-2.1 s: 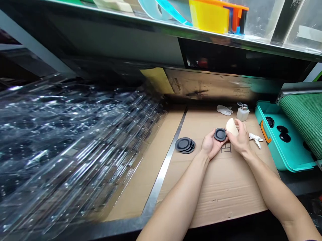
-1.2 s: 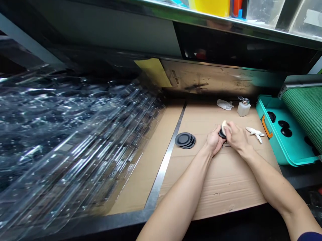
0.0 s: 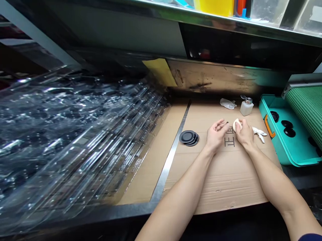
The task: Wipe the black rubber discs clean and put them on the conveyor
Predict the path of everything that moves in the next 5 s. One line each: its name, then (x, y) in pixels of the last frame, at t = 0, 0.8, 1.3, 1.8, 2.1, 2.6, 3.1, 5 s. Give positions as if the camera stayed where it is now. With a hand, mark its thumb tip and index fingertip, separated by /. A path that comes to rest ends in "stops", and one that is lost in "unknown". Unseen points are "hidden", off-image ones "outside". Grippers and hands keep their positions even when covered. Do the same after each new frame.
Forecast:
black rubber disc: hidden (222, 129) (219, 128) (226, 135) (229, 139) (229, 140) (230, 140) hidden
cream half-round sponge: (236, 125) (235, 128) (238, 131) stops
small white cloth: (260, 134) (260, 134) (247, 125) (239, 126) (233, 126) (233, 127) (234, 127) (249, 135)
left hand: (228, 124)/(225, 120) (216, 119)/(226, 120) (210, 121)/(225, 124) (222, 120)/(232, 134) (229, 122)/(234, 139) (230, 123)/(234, 140) (232, 124)/(234, 141) unknown
right hand: (237, 123)/(239, 122) (236, 125)/(237, 124) (247, 124)/(246, 126) (229, 130)/(226, 131) (232, 132)/(232, 137) (233, 134)/(232, 138) (233, 133)/(231, 138) (295, 212)/(291, 207)

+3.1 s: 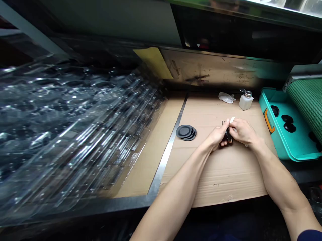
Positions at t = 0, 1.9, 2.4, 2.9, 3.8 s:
stack of black rubber discs: (186, 133) hidden (201, 137) outside (223, 214)
small white cloth: (232, 121) (248, 130) stops
orange air blow gun: hidden hidden (317, 186) outside outside
right hand: (231, 128)/(230, 132) (292, 206)/(288, 202) (307, 187)/(315, 185) outside/(305, 239) outside

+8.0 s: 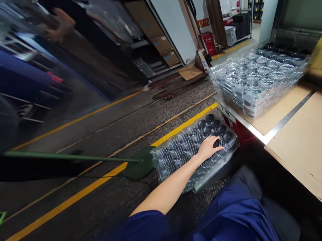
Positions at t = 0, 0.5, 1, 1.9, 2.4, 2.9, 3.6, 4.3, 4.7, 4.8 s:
left hand: (223, 148)/(220, 138) (224, 152)/(224, 142) (236, 160)/(242, 152) outside unknown

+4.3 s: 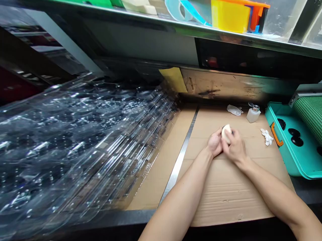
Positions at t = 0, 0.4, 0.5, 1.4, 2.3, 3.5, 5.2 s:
cream half-round sponge: (226, 133) (234, 125) (225, 134) (231, 136) (233, 137) (236, 125) (253, 132)
small white cloth: (267, 137) (267, 137) (267, 137) (267, 137) (267, 137) (267, 137) (259, 128)
right hand: (225, 137)/(225, 128) (228, 135)/(227, 128) (226, 137)/(224, 129) (230, 134)/(230, 130) (233, 136)/(232, 135) (235, 128)/(235, 126) (260, 130)/(259, 128)

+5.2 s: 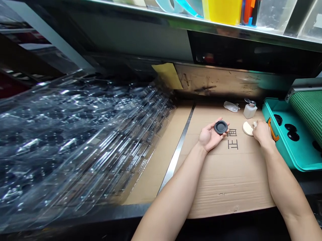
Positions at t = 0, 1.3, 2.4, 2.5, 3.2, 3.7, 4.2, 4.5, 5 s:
small white cloth: (255, 125) (234, 134) stops
black rubber disc: (220, 127) (227, 136) (228, 137) (229, 138) (229, 139) (216, 130) (216, 130) (217, 130) (220, 130)
left hand: (216, 123)/(222, 117) (225, 122)/(231, 138) (226, 125)/(231, 139) (227, 125)/(231, 140) (227, 126)/(231, 140) (213, 126)/(224, 127) (212, 125)/(225, 126) (213, 126)/(224, 126) (215, 124)/(224, 125)
right hand: (256, 126)/(256, 124) (231, 131)/(231, 133) (231, 131)/(231, 134) (231, 132)/(232, 136) (231, 133)/(232, 135) (233, 129)/(233, 132) (232, 125)/(232, 123) (233, 124)/(234, 128) (233, 123)/(232, 124)

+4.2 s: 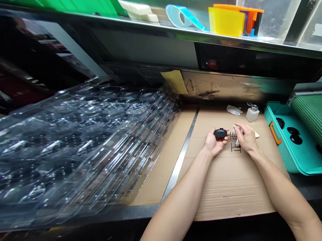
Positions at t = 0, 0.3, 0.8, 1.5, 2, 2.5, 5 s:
cream half-round sponge: (255, 133) (255, 133) (255, 133) (255, 133) (255, 133) (249, 130) hidden
small white cloth: (237, 136) (236, 137) (236, 135) hidden hidden (240, 144) (240, 144)
black rubber disc: (220, 133) (221, 133) (223, 133) (229, 135) (228, 134) (225, 129) (247, 128)
left hand: (216, 128)/(228, 129) (216, 129)/(227, 129) (218, 127)/(228, 128) (225, 129)/(232, 126) (222, 129)/(230, 128) (234, 133)/(217, 116) (279, 133)/(272, 131)
right hand: (236, 128)/(235, 126) (236, 127)/(237, 131) (236, 126)/(235, 127) (231, 134)/(230, 136) (232, 134)/(232, 135) (244, 130)/(246, 130) (244, 132)/(244, 130)

